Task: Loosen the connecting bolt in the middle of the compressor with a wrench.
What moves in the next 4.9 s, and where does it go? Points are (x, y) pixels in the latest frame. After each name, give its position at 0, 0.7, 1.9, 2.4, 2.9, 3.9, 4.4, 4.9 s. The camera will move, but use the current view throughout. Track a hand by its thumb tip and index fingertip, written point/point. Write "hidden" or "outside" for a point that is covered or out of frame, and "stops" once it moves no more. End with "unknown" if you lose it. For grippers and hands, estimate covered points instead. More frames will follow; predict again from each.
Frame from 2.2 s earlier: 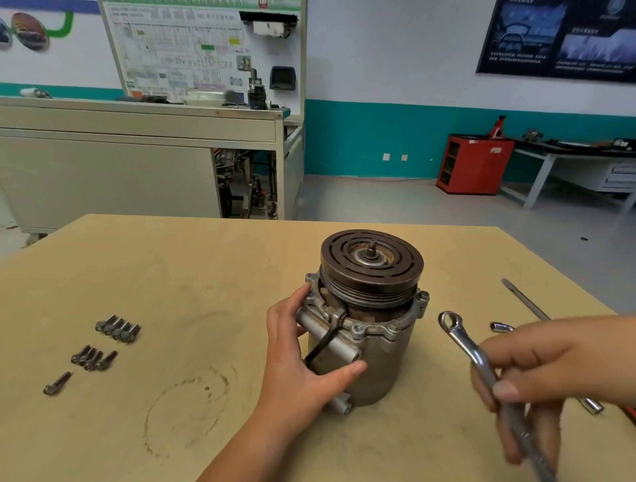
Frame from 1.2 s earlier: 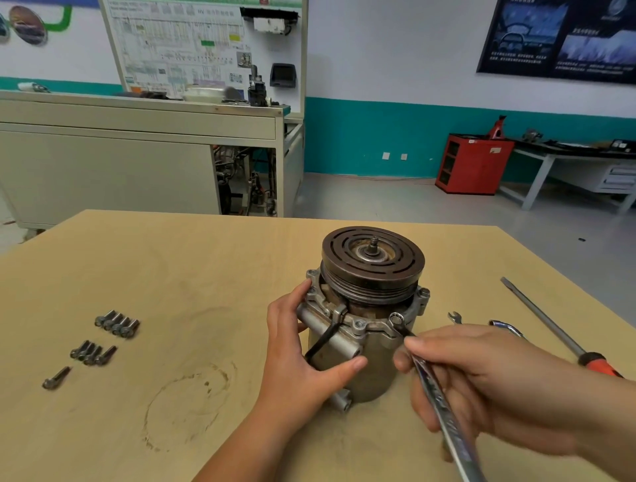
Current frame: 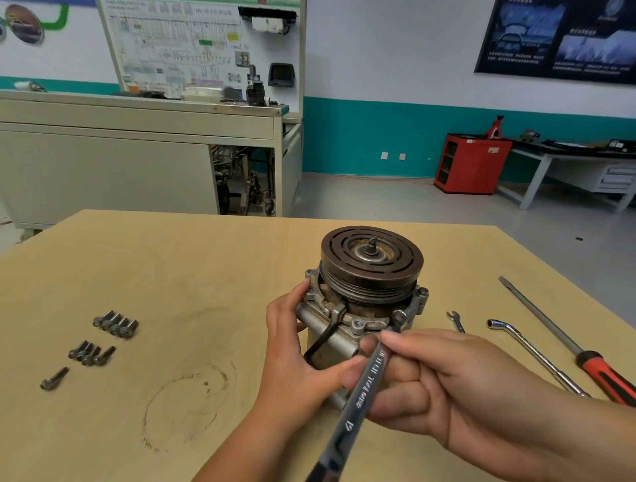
long chrome ring wrench: (358, 403) (441, 298) (373, 415) (514, 393) (481, 310) (310, 405) (306, 370) (414, 417)
left hand: (373, 360)/(316, 278) (365, 364)/(317, 281) (369, 359)/(315, 279) (366, 362)/(316, 281) (366, 363)/(316, 282) (361, 342)/(316, 277) unknown
right hand: (391, 344)/(353, 357) (436, 299)/(432, 319) (385, 343)/(361, 353) (422, 347)/(463, 381) (478, 311)/(469, 330) (346, 348)/(332, 376) (328, 332)/(325, 351) (370, 340)/(385, 383)

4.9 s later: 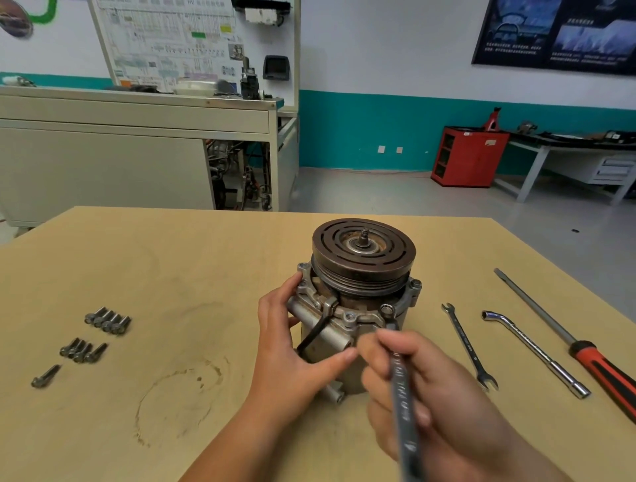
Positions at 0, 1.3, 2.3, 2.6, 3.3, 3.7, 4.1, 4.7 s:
long chrome ring wrench: (402, 407) (396, 418) (458, 272) (512, 356) (401, 390) (512, 328) (506, 316) (405, 395)
right hand: (360, 331)/(374, 374) (393, 359)/(388, 390) (440, 288)/(432, 297) (486, 349)/(484, 354) (388, 322)/(368, 349) (428, 315)/(456, 345) (480, 305)/(479, 323) (407, 337)/(389, 366)

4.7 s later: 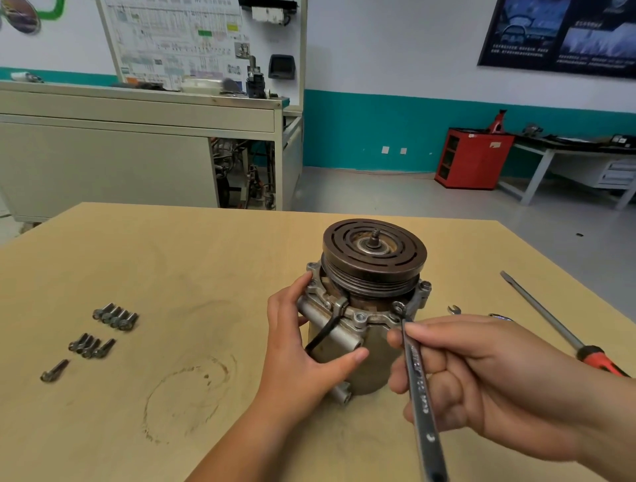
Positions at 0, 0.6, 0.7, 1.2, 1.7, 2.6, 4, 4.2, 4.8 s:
long chrome ring wrench: (421, 398) (435, 287) (458, 286) (419, 408) (478, 403) (427, 399) (454, 293) (527, 338) (456, 393)
right hand: (423, 339)/(406, 368) (435, 287)/(427, 306) (450, 286)/(439, 308) (407, 330)/(410, 377) (413, 334)/(420, 372) (429, 337)/(403, 364) (446, 291)/(432, 316) (465, 307)/(470, 343) (418, 313)/(389, 331)

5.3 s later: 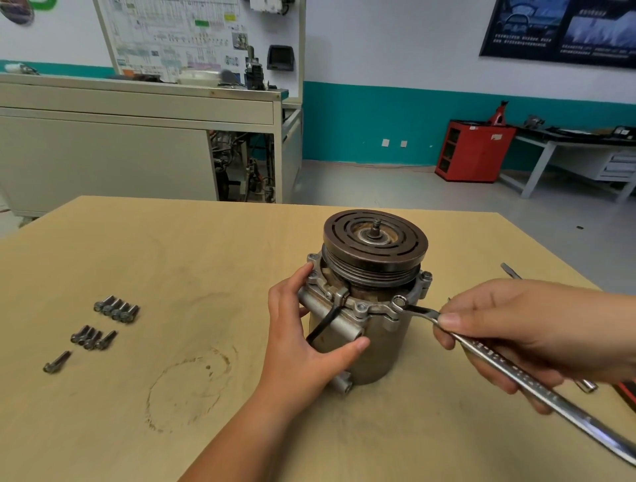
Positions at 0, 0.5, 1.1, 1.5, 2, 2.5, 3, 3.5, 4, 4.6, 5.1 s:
long chrome ring wrench: (517, 374) (469, 277) (451, 396) (513, 376) (519, 300) (445, 405) (513, 365) (510, 280) (537, 358) (562, 378) (562, 378)
short hex flange bolt: (399, 301) (398, 302) (398, 302) (399, 301) (397, 301) (398, 302) (396, 299) (396, 302) (396, 302) (396, 302) (416, 281)
left hand: (368, 344)/(319, 263) (368, 345)/(319, 265) (369, 345)/(319, 264) (366, 344)/(318, 265) (365, 341)/(319, 265) (366, 342)/(319, 265) (366, 343)/(318, 265) (363, 341)/(317, 259) (460, 356)/(434, 324) (455, 368)/(472, 346) (428, 350)/(433, 275)
right hand: (444, 332)/(455, 365) (465, 268)/(440, 288) (429, 341)/(422, 364) (423, 324)/(460, 360) (495, 284)/(483, 305) (432, 349)/(405, 377) (426, 318)/(431, 356) (497, 278)/(470, 288) (514, 346)/(502, 324) (448, 331)/(450, 323) (398, 288)/(400, 285)

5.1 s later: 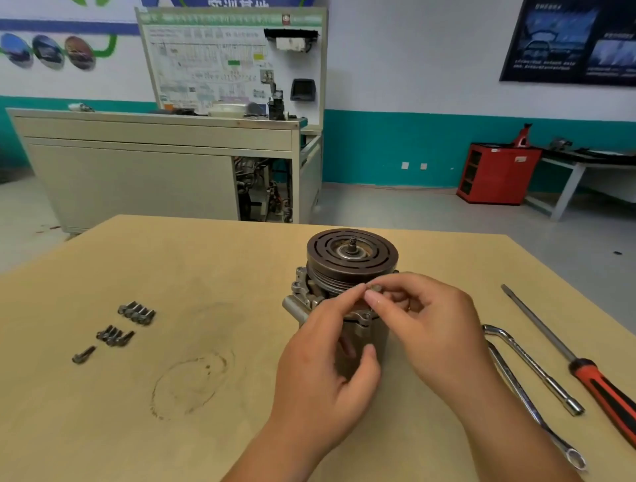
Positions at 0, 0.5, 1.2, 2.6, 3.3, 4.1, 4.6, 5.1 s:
long chrome ring wrench: (519, 391) (519, 391) (519, 391) (519, 391) (518, 386) (298, 352) (243, 349) (235, 340)
metal compressor with pulley: (348, 301) (348, 301) (348, 301) (310, 309) stops
short hex flange bolt: (376, 289) (121, 355) (72, 356) (81, 355) stops
short hex flange bolt: (402, 289) (402, 289) (402, 289) (402, 289) (402, 289) (402, 289) (402, 289) (361, 300)
left hand: (378, 347)/(384, 283) (107, 407)/(124, 358) (40, 400)/(47, 376) (277, 273)/(280, 247) (559, 472)/(590, 457) (275, 384)/(293, 330) (214, 434)/(247, 411) (292, 302)/(277, 250)
right hand: (362, 295)/(360, 291) (118, 362)/(112, 361) (70, 348)/(81, 329) (361, 296)/(363, 273) (491, 366)/(504, 358) (341, 317)/(330, 338) (294, 317)/(284, 337) (290, 309)/(280, 327)

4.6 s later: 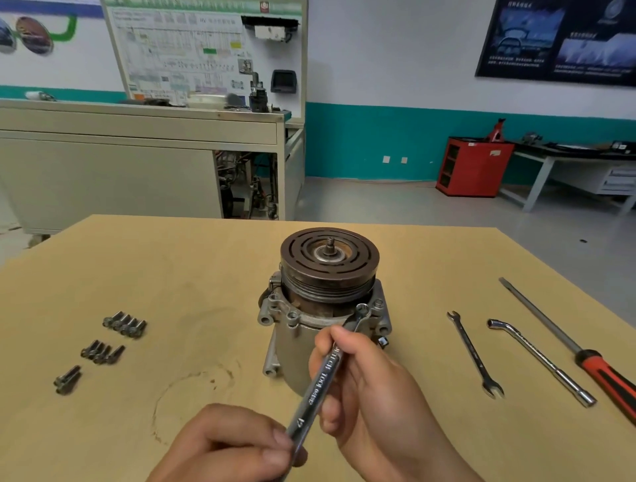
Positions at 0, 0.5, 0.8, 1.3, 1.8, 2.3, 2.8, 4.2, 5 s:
long chrome ring wrench: (316, 393) (304, 381) (334, 392) (488, 347) (393, 416) (340, 362) (505, 343) (490, 376) (334, 363)
short hex flange bolt: (359, 316) (357, 316) (355, 316) (358, 317) (366, 315) (379, 307) stops
left hand: outside/(312, 462) (312, 310)/(290, 253) (312, 337)/(285, 257) (313, 338)/(283, 260) (334, 360)/(286, 264) (333, 340)/(288, 266) (333, 338)/(289, 267) (328, 340)/(289, 268) (330, 345)/(292, 272)
right hand: (323, 329)/(315, 354) (324, 323)/(315, 344) (335, 325)/(330, 354) (388, 314)/(431, 336) (396, 373)/(390, 403) (365, 314)/(343, 333) (389, 320)/(405, 333) (375, 309)/(407, 334) (362, 312)/(337, 333)

